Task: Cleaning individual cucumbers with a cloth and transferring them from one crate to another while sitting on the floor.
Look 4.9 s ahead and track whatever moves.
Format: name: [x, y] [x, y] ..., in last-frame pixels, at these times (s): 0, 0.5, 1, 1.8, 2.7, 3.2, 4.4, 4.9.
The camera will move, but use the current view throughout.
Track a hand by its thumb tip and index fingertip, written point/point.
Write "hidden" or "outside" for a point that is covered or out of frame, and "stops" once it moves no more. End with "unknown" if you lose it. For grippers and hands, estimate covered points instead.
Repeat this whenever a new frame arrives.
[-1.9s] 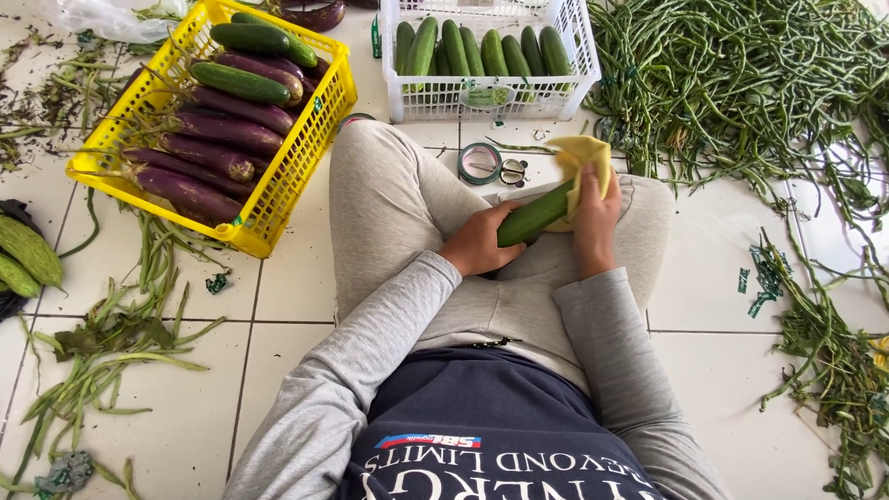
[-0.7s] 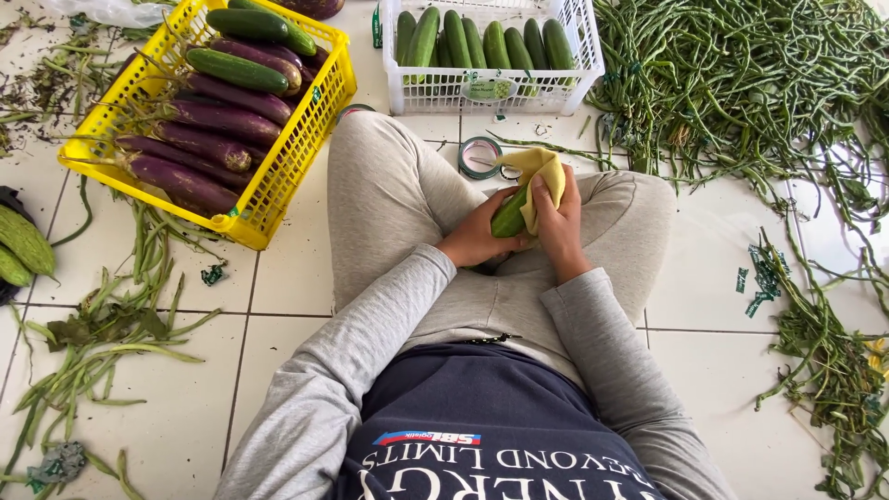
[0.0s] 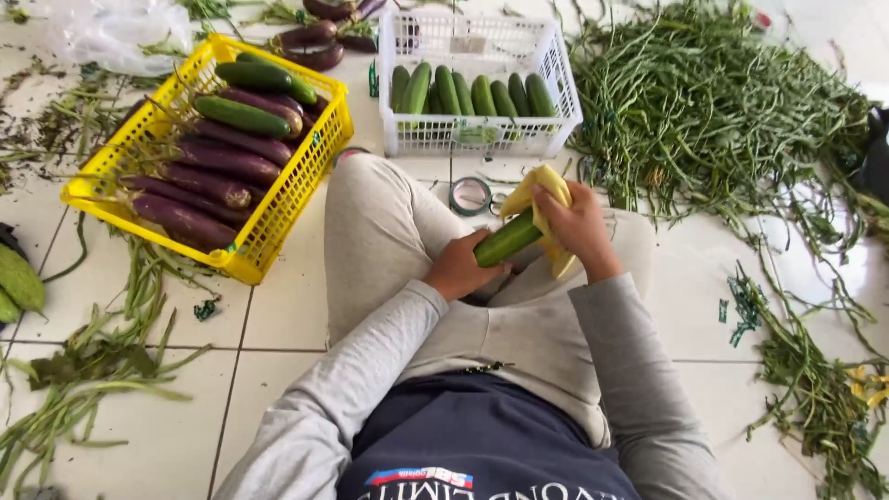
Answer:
green cucumber: [513, 236] [500, 246] [513, 254] [514, 225] [497, 229] [514, 237] [499, 232] [508, 237]
yellow cloth: [545, 206] [521, 234] [541, 222] [559, 202] [521, 217] [544, 219] [520, 215] [554, 202]
left hand: [508, 265]/[498, 244] [498, 270]/[495, 249] [490, 272]/[493, 253] [488, 253]/[487, 232] [482, 245]/[477, 234] [495, 263]/[488, 238] [504, 252]/[486, 240] [504, 258]/[485, 239]
right hand: [529, 193]/[539, 202] [501, 242]/[529, 248] [534, 202]/[544, 215] [550, 211]/[549, 201] [524, 184]/[523, 181] [558, 179]/[562, 191] [550, 180]/[566, 167] [588, 180]/[573, 180]

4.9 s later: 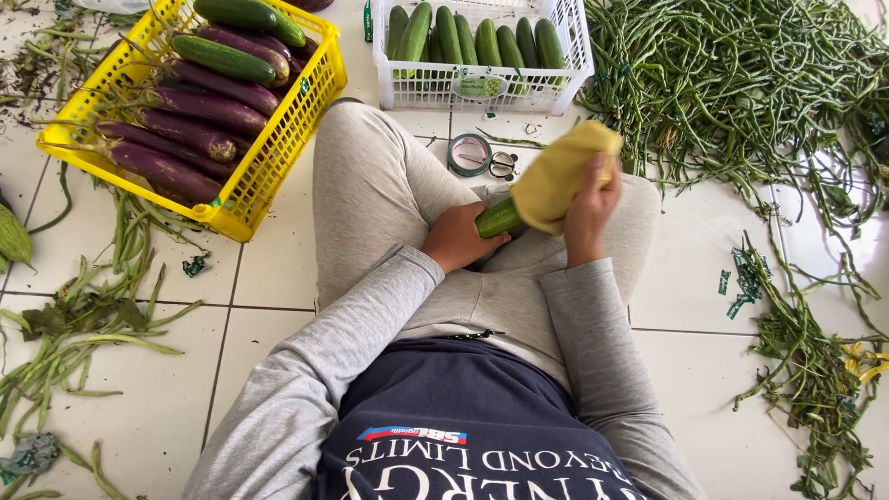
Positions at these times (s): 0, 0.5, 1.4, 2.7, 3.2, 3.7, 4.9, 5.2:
yellow cloth: [563, 176] [522, 187] [551, 164] [539, 164] [537, 152] stops
right hand: [600, 155]/[584, 154] [561, 156]/[539, 175] [573, 158]/[595, 139] [548, 160]/[554, 142] [525, 164]/[578, 127] [530, 168]/[528, 146] [546, 164]/[565, 140] [544, 162]/[549, 138]

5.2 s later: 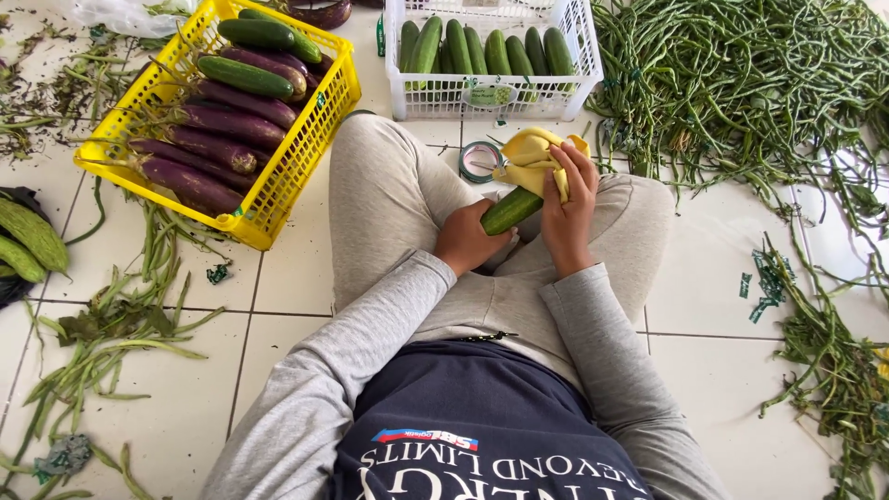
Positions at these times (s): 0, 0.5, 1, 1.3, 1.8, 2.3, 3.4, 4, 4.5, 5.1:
green cucumber: [517, 207] [517, 196] [470, 188] [461, 189] [519, 194] [513, 204] [501, 210] [507, 218] [517, 227] [514, 224]
yellow cloth: [538, 161] [560, 172] [510, 187] [492, 200] [540, 189] [542, 184] [505, 157] [515, 164] [542, 177] [530, 172]
left hand: [510, 230]/[497, 213] [503, 211]/[489, 187] [460, 174]/[466, 185] [452, 172]/[458, 174] [509, 227]/[496, 179] [528, 253]/[506, 196] [497, 247]/[494, 212] [504, 249]/[497, 227] [505, 260]/[498, 225] [507, 260]/[500, 230]
right hand: [547, 169]/[551, 145] [580, 175]/[581, 172] [528, 194]/[520, 193] [498, 211]/[492, 217] [523, 183]/[525, 192] [559, 184]/[558, 169] [507, 163]/[518, 137] [506, 172]/[519, 170] [547, 157]/[547, 165] [521, 163]/[530, 167]

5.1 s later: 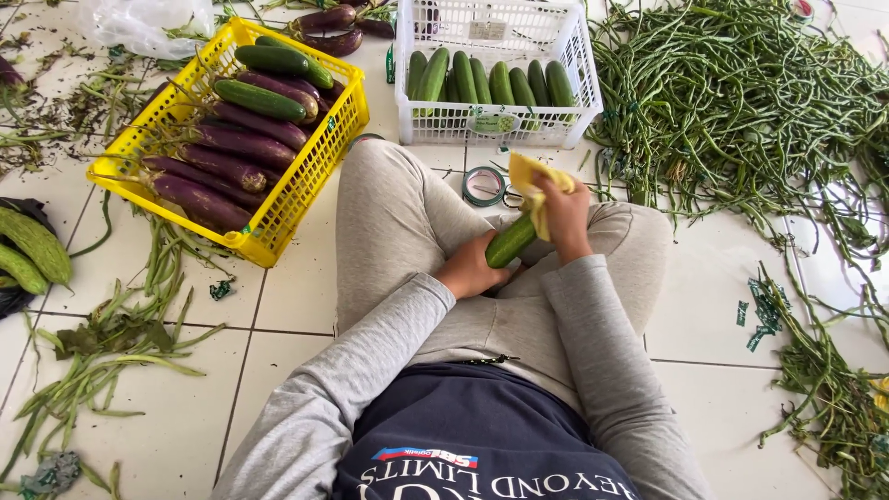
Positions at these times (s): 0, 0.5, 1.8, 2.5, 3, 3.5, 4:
green cucumber: [518, 235] [507, 231] [490, 178] [489, 50] [522, 75] [543, 116] [537, 134]
yellow cloth: [536, 185] [511, 180] [509, 185] [487, 118] [538, 108] [578, 82] [576, 107]
left hand: [511, 270]/[504, 240] [511, 260]/[506, 246] [470, 162]/[458, 115] [462, 22]/[477, 6] [534, 91]/[509, 44] [526, 141]/[518, 122] [517, 155]/[519, 150]
right hand: [527, 176]/[536, 179] [516, 192]/[518, 157] [512, 175]/[532, 124] [498, 96]/[512, 67] [536, 75]/[527, 83] [589, 51]/[579, 63] [597, 83]/[582, 112]

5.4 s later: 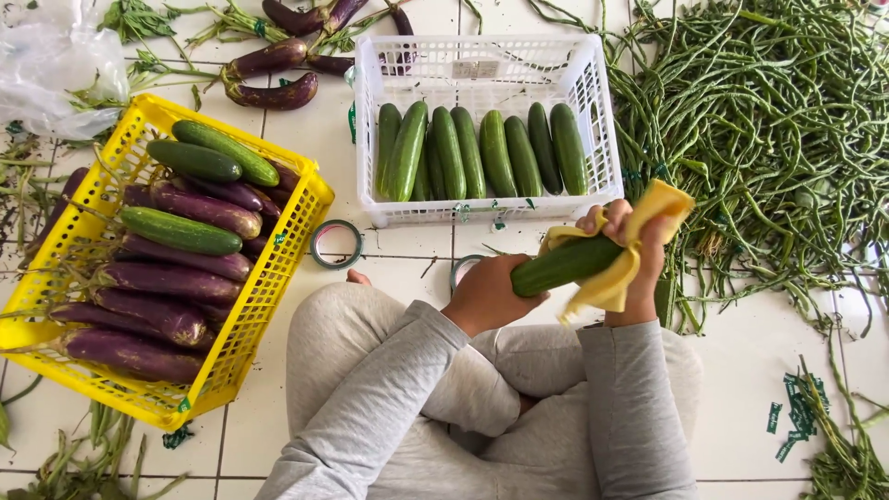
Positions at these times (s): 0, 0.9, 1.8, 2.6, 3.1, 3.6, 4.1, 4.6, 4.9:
green cucumber: [571, 262] [538, 264] [495, 165] [567, 237] [559, 232] [569, 259] [558, 254] [558, 261] [545, 243]
yellow cloth: [625, 250] [578, 282] [743, 185] [635, 195] [621, 201] [625, 250] [604, 234] [608, 241] [586, 227]
left hand: [539, 297]/[536, 277] [483, 255]/[503, 228] [506, 221]/[486, 226] [534, 275]/[529, 249] [524, 262]/[518, 237] [536, 279]/[534, 253] [534, 281]/[526, 254] [535, 293]/[529, 265] [515, 260]/[514, 227]
right hand: [665, 220]/[617, 250] [648, 253]/[569, 227] [796, 219]/[799, 193] [661, 217]/[667, 161] [653, 233]/[688, 178] [657, 229]/[620, 209] [627, 216]/[616, 204] [627, 209]/[621, 197] [610, 202]/[606, 193]

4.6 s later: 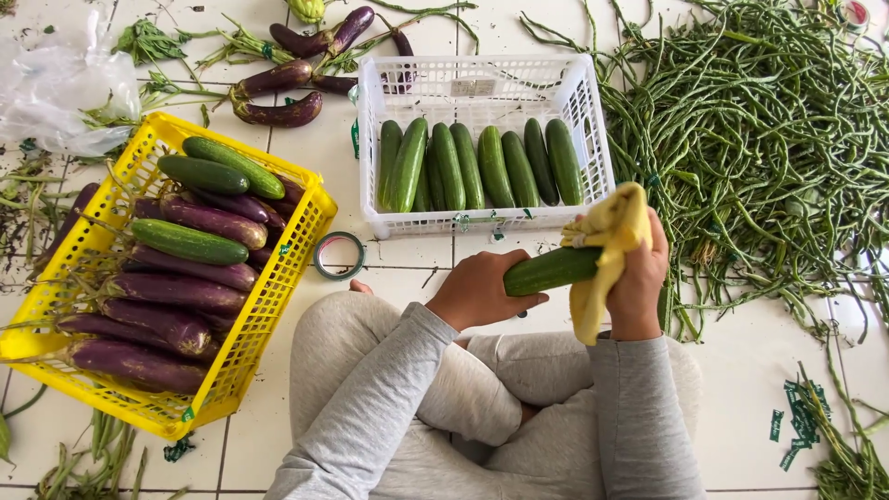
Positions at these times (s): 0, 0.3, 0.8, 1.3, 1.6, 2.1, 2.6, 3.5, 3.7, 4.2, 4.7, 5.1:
green cucumber: [560, 268] [546, 251] [541, 235] [473, 224] [539, 238] [586, 250] [571, 273] [565, 250] [564, 247] [572, 252] [524, 204] [567, 266]
yellow cloth: [608, 247] [586, 234] [598, 237] [474, 295] [557, 235] [572, 266] [670, 240] [639, 234] [636, 235] [617, 223] [541, 232] [632, 215]
left hand: [538, 300]/[531, 273] [517, 268]/[515, 236] [521, 255]/[514, 213] [460, 204]/[472, 172] [584, 339]/[591, 253] [544, 252]/[539, 264] [565, 295]/[545, 292] [541, 266]/[547, 256] [547, 267]/[546, 254] [556, 277]/[553, 254] [503, 233]/[519, 223] [560, 292]/[557, 269]
right hand: [626, 216]/[619, 205] [609, 209]/[605, 201] [634, 217]/[617, 198] [470, 294]/[497, 241] [549, 255]/[533, 239] [602, 248]/[587, 205] [663, 223]/[658, 218] [603, 245]/[612, 237] [579, 240]/[598, 234] [632, 218]/[609, 213] [514, 246]/[548, 201] [635, 217]/[645, 204]

